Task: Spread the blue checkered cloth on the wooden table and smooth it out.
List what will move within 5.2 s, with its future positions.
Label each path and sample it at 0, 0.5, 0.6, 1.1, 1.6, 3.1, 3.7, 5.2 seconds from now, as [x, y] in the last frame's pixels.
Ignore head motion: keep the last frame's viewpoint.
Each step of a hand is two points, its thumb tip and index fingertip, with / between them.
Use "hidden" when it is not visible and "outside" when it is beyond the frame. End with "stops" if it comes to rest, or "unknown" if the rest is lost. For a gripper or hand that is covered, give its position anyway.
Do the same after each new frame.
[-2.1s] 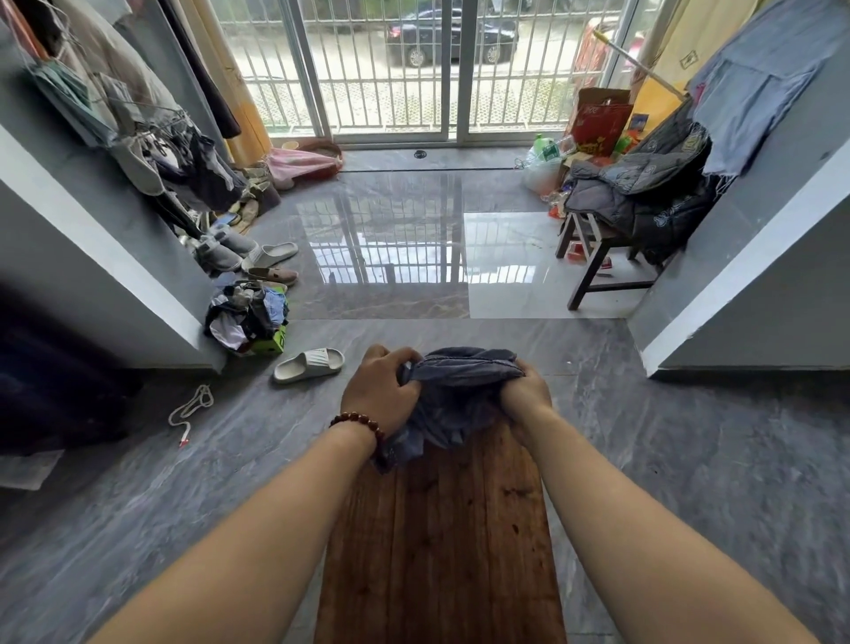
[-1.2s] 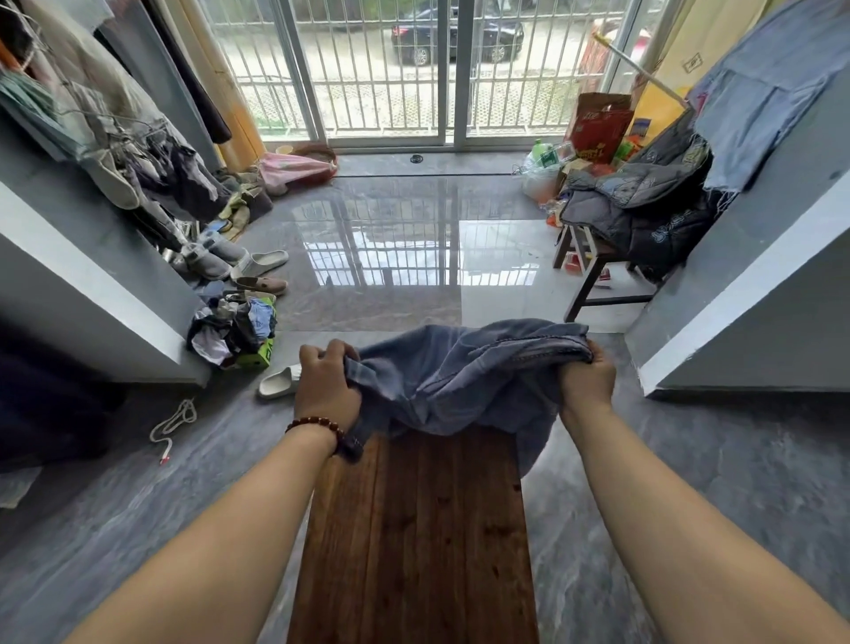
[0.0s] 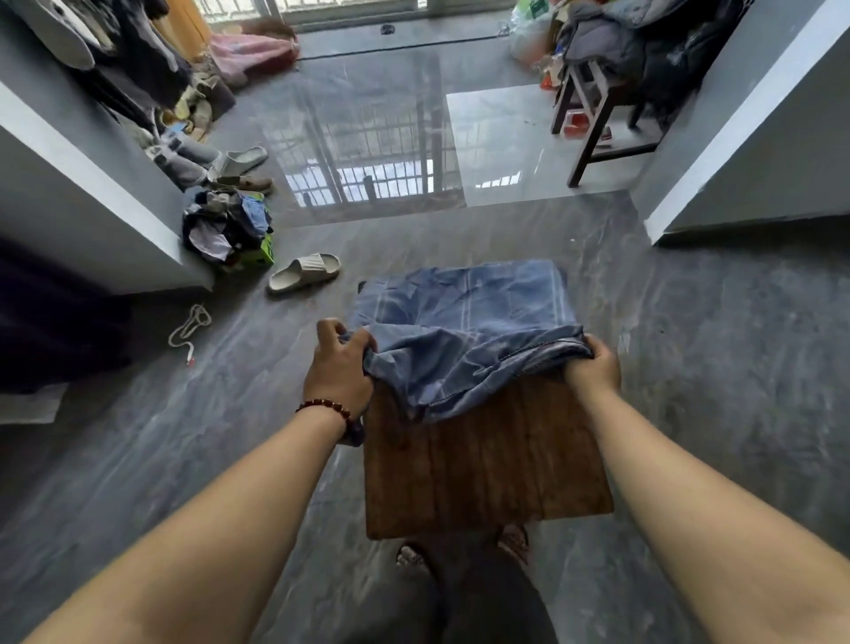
blue checkered cloth: [465, 332] [468, 365] [467, 368] [459, 363] [459, 363] [474, 374] [477, 376] [478, 389]
left hand: [371, 363]/[373, 346] [401, 450]/[408, 434] [400, 463]/[405, 446] [428, 463]/[433, 439] [431, 452]/[439, 437] [427, 478]/[430, 479] [427, 469]/[429, 467] [439, 496]/[450, 456]
right hand: [567, 352]/[559, 338] [536, 424]/[530, 407] [525, 433]/[522, 407] [488, 442]/[468, 401] [485, 458]/[477, 432] [544, 465]/[532, 464] [508, 494]/[496, 462] [477, 475]/[477, 430]

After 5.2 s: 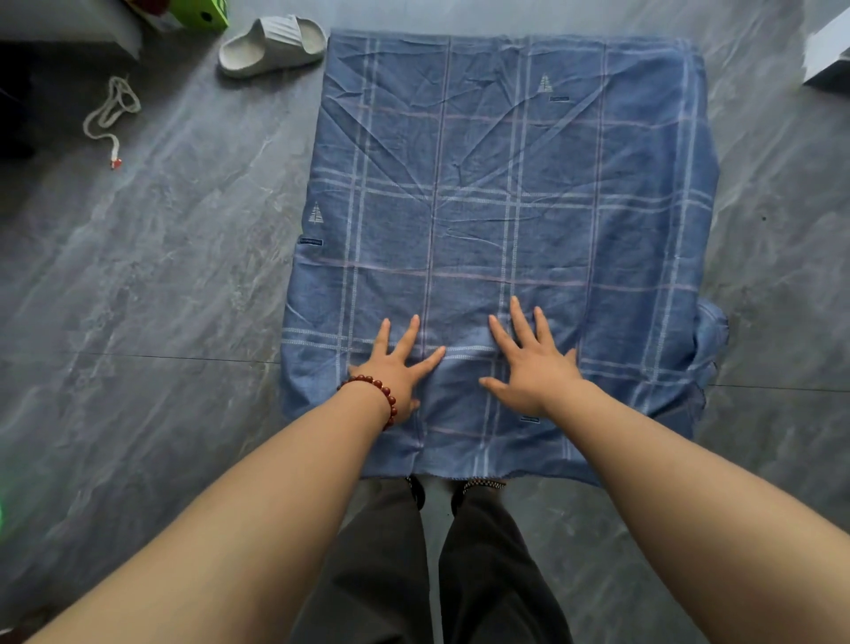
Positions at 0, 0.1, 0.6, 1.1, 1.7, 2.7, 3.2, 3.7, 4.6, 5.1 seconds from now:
blue checkered cloth: [505, 252] [503, 255] [506, 258] [504, 260] [503, 262] [487, 241] [475, 234] [474, 236] [492, 228] [479, 228]
left hand: [415, 398]/[442, 345] [414, 401]/[441, 350] [398, 397]/[440, 348] [414, 373]/[425, 325] [431, 327]/[456, 284] [692, 245]/[663, 213] [668, 255]/[657, 231] [622, 255]/[608, 225] [668, 185]/[664, 198] [666, 173]/[636, 173]
right hand: [478, 379]/[490, 315] [481, 385]/[492, 320] [492, 381]/[499, 325] [490, 363]/[510, 307] [504, 330]/[515, 284] [729, 242]/[711, 224] [671, 281]/[682, 272] [676, 299]/[700, 305] [689, 261]/[715, 257] [662, 196]/[650, 197]

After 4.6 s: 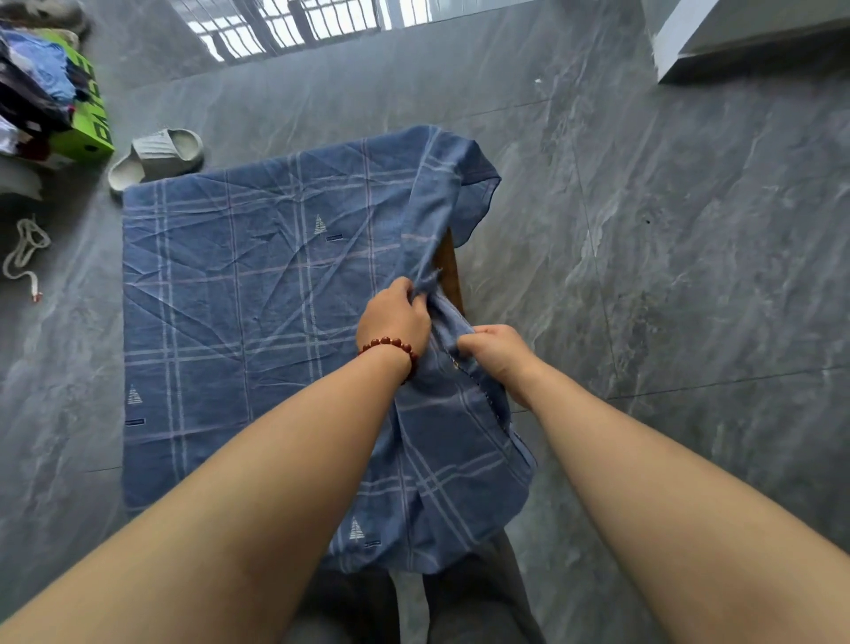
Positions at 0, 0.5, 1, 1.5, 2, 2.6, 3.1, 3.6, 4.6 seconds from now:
left hand: [417, 289]/[412, 304] [415, 277]/[399, 276] [453, 272]/[449, 274] [455, 274]/[449, 266] [449, 273]/[454, 253] [359, 341]/[374, 310] [326, 397]/[346, 358] [347, 492]/[370, 452] [221, 573]/[239, 535]
right hand: [455, 354]/[460, 356] [431, 290]/[433, 285] [464, 243]/[447, 259] [519, 235]/[528, 246] [481, 228]/[485, 209] [397, 296]/[401, 273] [369, 394]/[363, 363] [424, 479]/[421, 454] [272, 558]/[280, 525]

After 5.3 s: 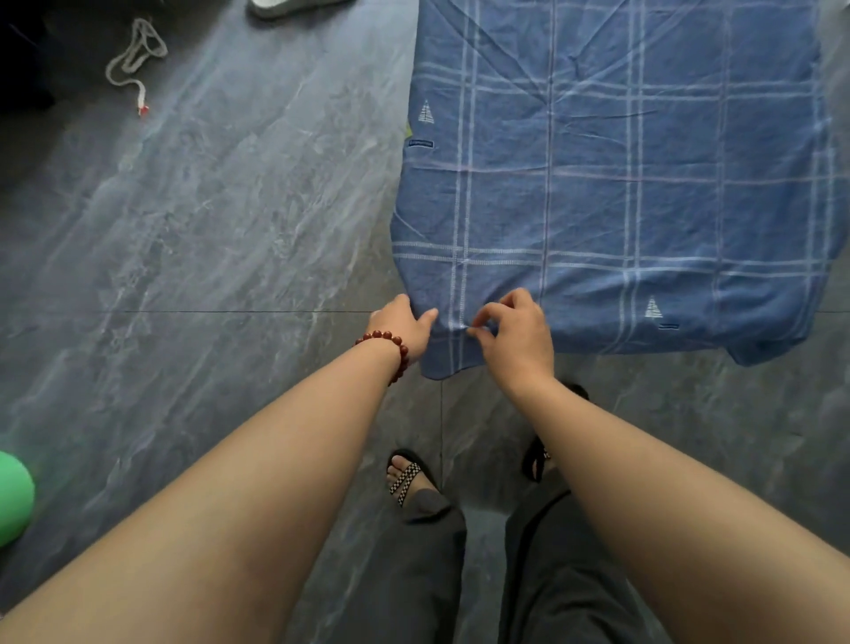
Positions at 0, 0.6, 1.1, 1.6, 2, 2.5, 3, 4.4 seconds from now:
blue checkered cloth: [618, 159] [623, 152] [631, 145] [629, 139] [628, 136] [630, 130] [623, 126] [620, 136]
left hand: [433, 309]/[407, 304] [452, 337]/[435, 346] [496, 325]/[470, 304] [495, 224]/[503, 259] [543, 160]/[535, 177] [550, 74]/[585, 101] [531, 53]/[500, 93] outside
right hand: [472, 325]/[476, 323] [498, 341]/[497, 342] [509, 279]/[501, 296] [548, 280]/[541, 288] [593, 258]/[601, 257] [547, 155]/[560, 151] [585, 142]/[580, 149] [462, 8]/[436, 32]

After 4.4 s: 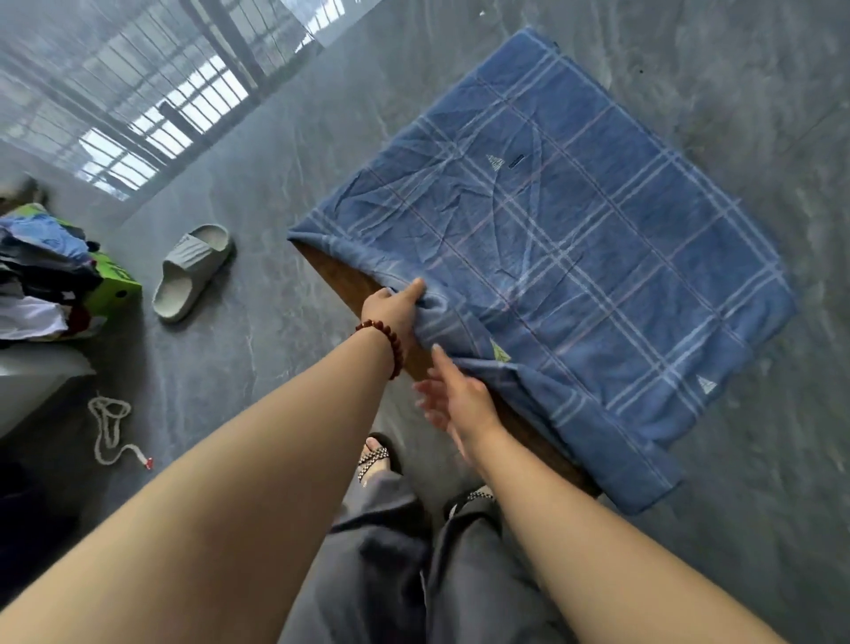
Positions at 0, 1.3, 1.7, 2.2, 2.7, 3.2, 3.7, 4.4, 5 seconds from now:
blue checkered cloth: [551, 259] [508, 309] [494, 315] [488, 316] [489, 314] [487, 319] [494, 320] [506, 319] [527, 292]
left hand: [425, 280]/[417, 297] [335, 307]/[317, 300] [325, 297]/[329, 306] [326, 299]/[334, 303] [302, 270]/[299, 268] [256, 278]/[260, 279] [315, 334]/[299, 295] [397, 435]/[393, 453] [471, 386]/[475, 389]
right hand: [428, 351]/[421, 376] [453, 466]/[454, 453] [407, 422]/[400, 424] [378, 388]/[373, 385] [384, 392]/[379, 393] [371, 400]/[368, 400] [358, 404]/[355, 398] [427, 437]/[405, 440] [511, 416]/[508, 415]

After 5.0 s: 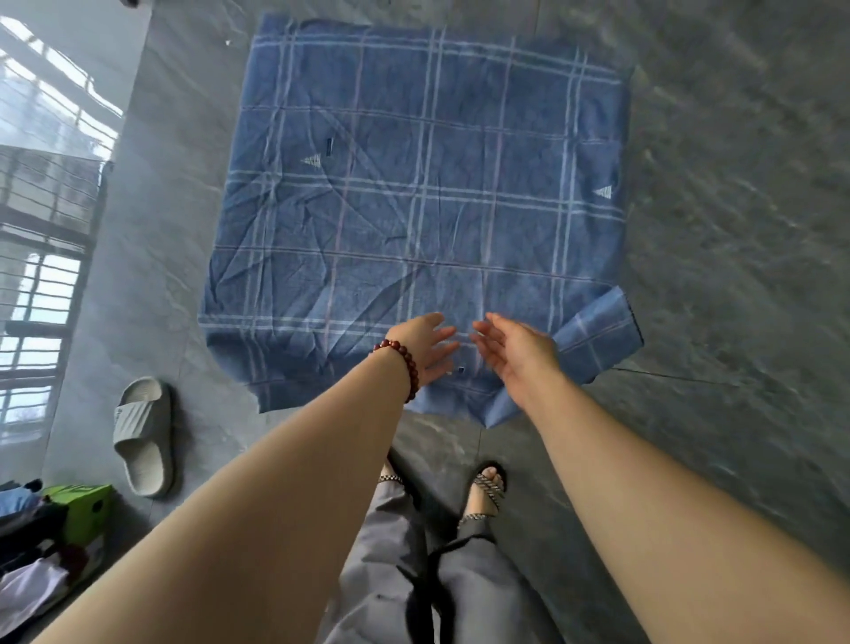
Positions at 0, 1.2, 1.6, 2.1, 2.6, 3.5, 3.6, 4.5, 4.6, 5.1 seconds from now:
blue checkered cloth: [425, 212] [425, 227] [416, 223] [416, 223] [417, 236] [417, 233] [418, 232] [429, 215] [431, 211] [450, 202]
left hand: [441, 319]/[448, 321] [573, 330]/[573, 314] [611, 305]/[612, 291] [585, 263]/[583, 246] [610, 181]/[601, 167] [629, 216]/[605, 209] [630, 218]/[607, 212] [627, 304]/[590, 289] [621, 314]/[588, 300] [640, 369]/[612, 362]
right hand: [489, 317]/[485, 317] [602, 344]/[594, 338] [630, 272]/[624, 270] [608, 177]/[607, 174] [608, 83]/[603, 70] [613, 82]/[619, 86] [616, 79]/[620, 85] [621, 264]/[590, 256] [620, 276]/[586, 268] [604, 276]/[598, 273]

